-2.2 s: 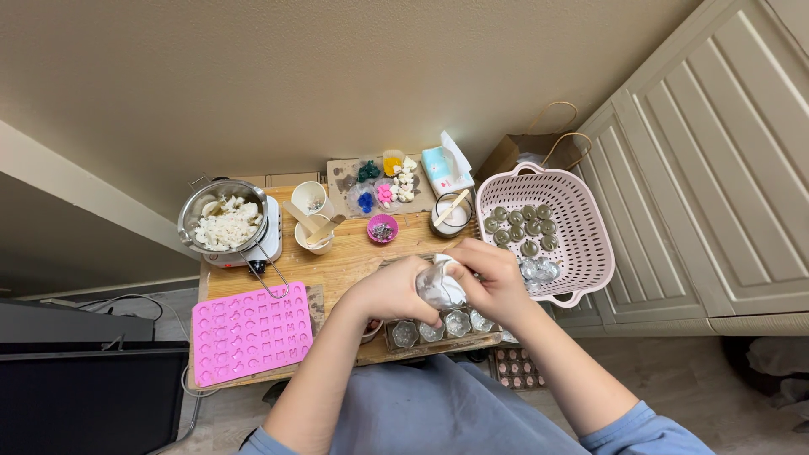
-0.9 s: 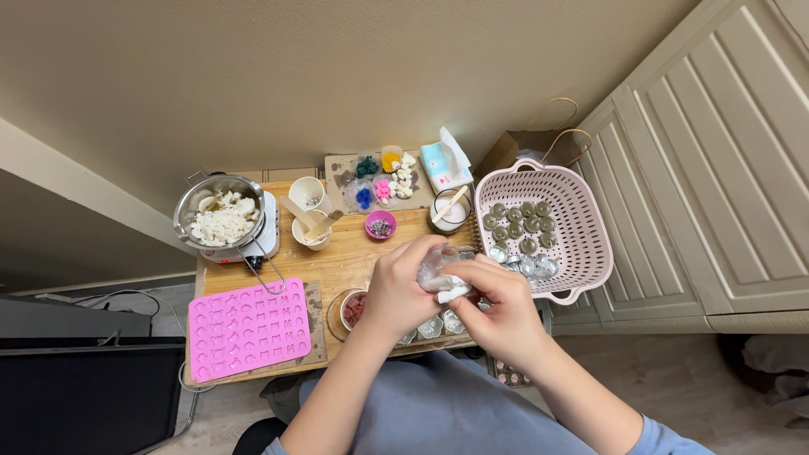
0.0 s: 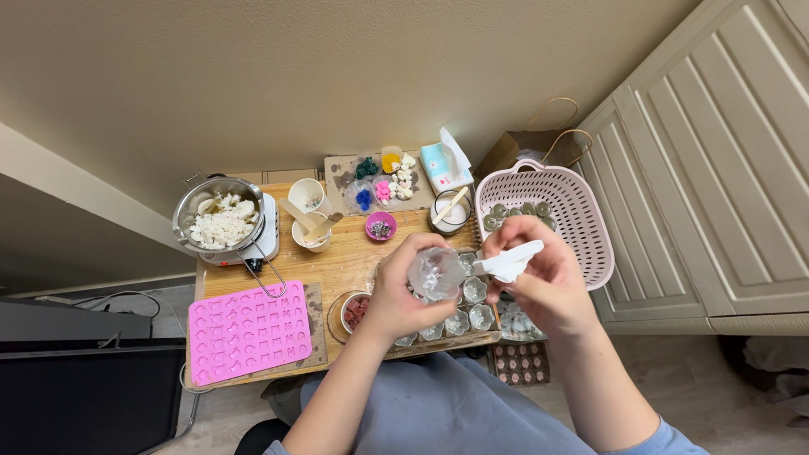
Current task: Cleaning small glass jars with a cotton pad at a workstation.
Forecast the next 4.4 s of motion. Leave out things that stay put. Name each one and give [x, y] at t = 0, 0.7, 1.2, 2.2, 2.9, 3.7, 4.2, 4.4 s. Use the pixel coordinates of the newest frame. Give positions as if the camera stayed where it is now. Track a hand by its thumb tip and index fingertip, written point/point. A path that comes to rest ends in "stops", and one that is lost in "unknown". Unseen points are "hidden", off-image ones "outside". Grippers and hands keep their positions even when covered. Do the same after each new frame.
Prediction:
white cotton pad: [511, 262] [452, 282] hidden hidden hidden [441, 277] [446, 274] [456, 273]
small glass jar: [436, 274] [440, 281] [432, 285] [420, 272] [418, 273] [421, 270] stops
left hand: [456, 293]/[444, 249] [440, 285]/[450, 252] [432, 289]/[438, 263] [422, 265]/[428, 249] [420, 269]/[426, 248] [430, 274]/[432, 245] stops
right hand: [506, 278]/[502, 240] [480, 296]/[463, 278] [462, 313]/[443, 291] [435, 281]/[433, 275] [442, 289]/[425, 267] [449, 286]/[433, 265] stops

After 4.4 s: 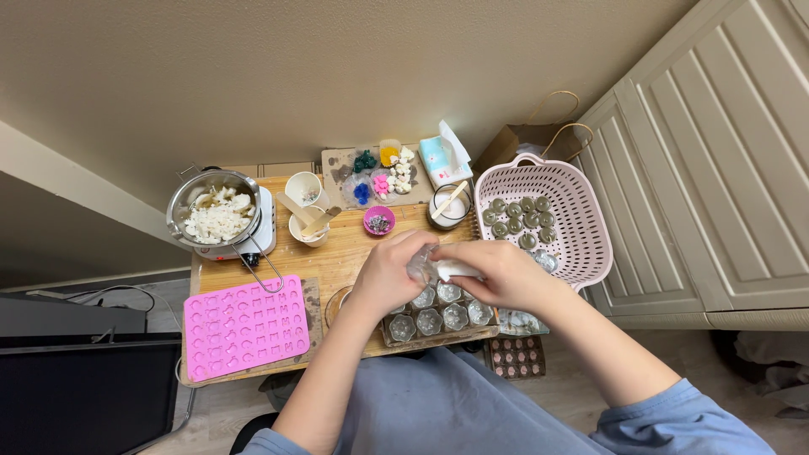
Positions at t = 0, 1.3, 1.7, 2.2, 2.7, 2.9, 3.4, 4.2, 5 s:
white cotton pad: [455, 269] hidden [440, 270] [440, 286] [441, 280] [437, 279] [446, 282] [455, 268] [479, 265]
small glass jar: [423, 265] [425, 275] [424, 267] [425, 265] [425, 261] [428, 262] [421, 268] [418, 268] [392, 273]
left hand: [425, 269]/[433, 243] [430, 278]/[438, 257] [428, 273]/[436, 249] [426, 264]/[433, 243] [423, 255]/[428, 235] [429, 259]/[432, 238] [417, 259]/[420, 240] [434, 276]/[421, 247] [413, 280]/[413, 251]
right hand: [450, 284]/[435, 256] [447, 297]/[432, 280] [452, 282]/[438, 264] [437, 278]/[432, 271] [444, 269]/[442, 257] [441, 276]/[439, 265] [445, 274]/[445, 264] [465, 254]/[452, 248] [487, 255]/[473, 252]

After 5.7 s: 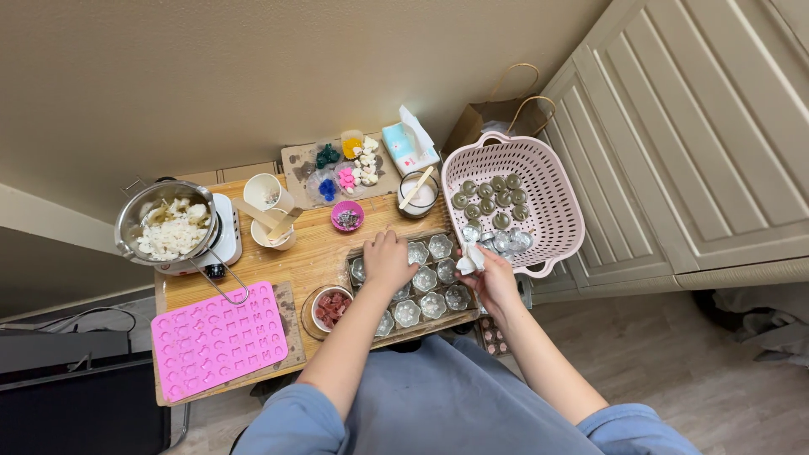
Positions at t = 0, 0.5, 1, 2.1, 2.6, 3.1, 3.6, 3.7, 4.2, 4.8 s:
white cotton pad: [470, 258] [472, 268] [464, 250] [391, 218] [387, 221] [395, 229] [423, 198] [423, 212] [421, 218] [426, 195]
small glass jar: [416, 253] [419, 251] [422, 250] [377, 230] [385, 241] [399, 254] [423, 229] [425, 239] [423, 239] [425, 224]
left hand: [414, 268]/[401, 247] [428, 266]/[409, 258] [437, 261]/[420, 236] [397, 243]/[377, 211] [386, 242]/[381, 218] [398, 266]/[394, 250] [429, 230]/[417, 205] [423, 239]/[415, 217] [425, 272]/[426, 249] [423, 219]/[413, 202]
right hand: [475, 252]/[464, 246] [478, 262]/[466, 255] [472, 245]/[460, 237] [404, 231]/[402, 213] [391, 234]/[398, 228] [406, 237]/[395, 222] [433, 209]/[429, 197] [433, 218]/[426, 204] [429, 219]/[423, 205] [434, 204]/[430, 195]

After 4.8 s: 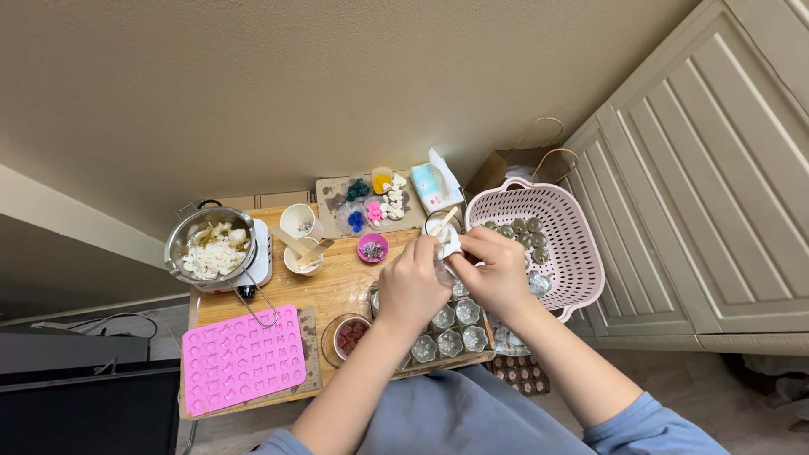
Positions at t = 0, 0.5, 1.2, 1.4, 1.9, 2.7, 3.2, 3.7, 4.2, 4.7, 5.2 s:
white cotton pad: [447, 243] [436, 270] [441, 259] [441, 267] [448, 236] [466, 234] [447, 276] [449, 281] [450, 284] [451, 287] [464, 272]
small glass jar: [444, 269] [438, 292] [441, 279] [440, 290] [437, 260] [436, 283] [433, 281] [438, 277] [442, 274] [443, 274] [430, 277]
left hand: [442, 264]/[434, 247] [430, 321]/[430, 306] [443, 284]/[433, 269] [437, 316]/[433, 294] [462, 291]/[447, 261] [452, 318]/[450, 287] [459, 290]/[451, 262] [445, 270]/[444, 258] [440, 276]/[438, 258] [436, 279]/[439, 261] [444, 281]/[431, 257]
right hand: [454, 252]/[451, 243] [441, 277]/[432, 263] [450, 262]/[443, 249] [448, 269]/[440, 253] [452, 243]/[447, 234] [471, 230]/[459, 227] [463, 282]/[460, 265] [455, 298]/[454, 294] [439, 286]/[449, 296] [452, 280]/[447, 294] [473, 266]/[462, 272]

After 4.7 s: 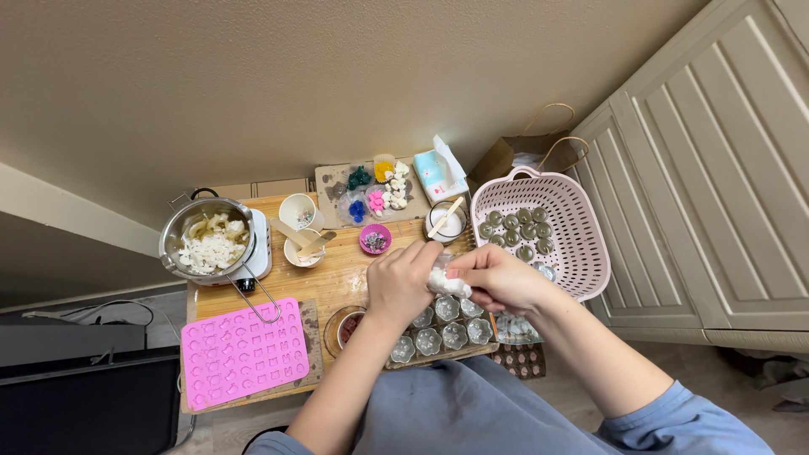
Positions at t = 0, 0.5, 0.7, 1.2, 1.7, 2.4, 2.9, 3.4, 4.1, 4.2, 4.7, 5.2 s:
white cotton pad: [449, 282] [463, 266] [480, 258] [485, 264] [488, 280] [486, 285] [490, 286] [478, 266] [488, 251] [486, 255] [473, 272] [470, 282]
small glass jar: [441, 268] [428, 272] [423, 274] [424, 271] [430, 284] hidden hidden hidden hidden hidden hidden hidden
small glass jar: [462, 281] [462, 281] [462, 281] [462, 281] [462, 281] [462, 281] [466, 278] [454, 269] [495, 298] [498, 302] [498, 309] [492, 310]
left hand: [434, 273]/[437, 255] [442, 275]/[429, 251] [445, 287]/[428, 257] [447, 289]/[429, 247] [437, 300]/[432, 270] [454, 295]/[436, 275] [462, 289]/[439, 270] [455, 278]/[434, 251] [479, 295]/[461, 266] [480, 297]/[462, 268] [472, 293]/[456, 271] [463, 300]/[452, 281]
right hand: [451, 275]/[445, 288] [472, 260]/[460, 266] [490, 253]/[478, 256] [493, 264]/[482, 262] [496, 282]/[485, 274] [493, 287]/[482, 285] [499, 283]/[484, 283] [476, 266]/[470, 263] [492, 253]/[496, 249] [488, 259]/[491, 255] [480, 279]/[477, 270] [471, 282]/[470, 272]

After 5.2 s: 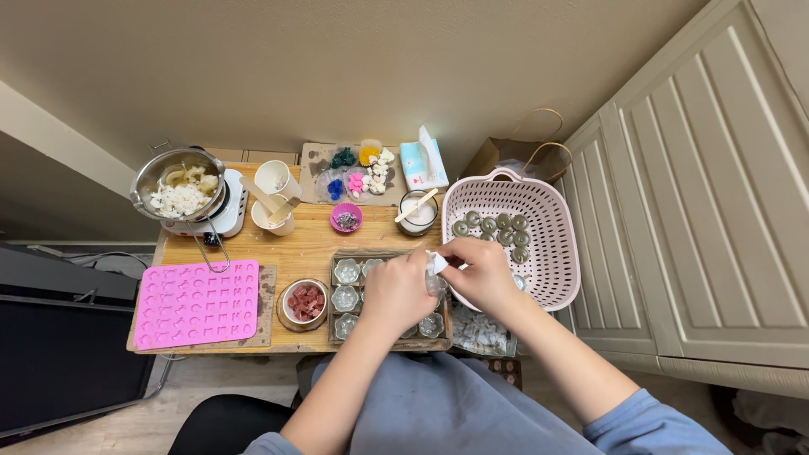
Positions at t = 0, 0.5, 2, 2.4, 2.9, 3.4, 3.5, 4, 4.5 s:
white cotton pad: [437, 263] [447, 248] [440, 263] [438, 272] [440, 257] [439, 258] [440, 252] [466, 251] [439, 265]
small glass jar: [435, 279] [436, 258] [438, 281] [436, 292] [442, 278] [432, 274] stops
left hand: [429, 281]/[421, 260] [435, 275]/[427, 255] [433, 287]/[430, 274] [435, 334]/[442, 304] [443, 284]/[435, 264] [441, 303]/[437, 283] [440, 301]/[439, 280] [451, 299]/[447, 272] [452, 293]/[440, 265]
right hand: [438, 263]/[439, 253] [449, 253]/[451, 251] [445, 263]/[453, 256] [440, 270]/[443, 259] [446, 264]/[452, 256] [438, 258]/[444, 254] [441, 253]/[445, 248] [478, 242]/[473, 233] [446, 268]/[454, 256]

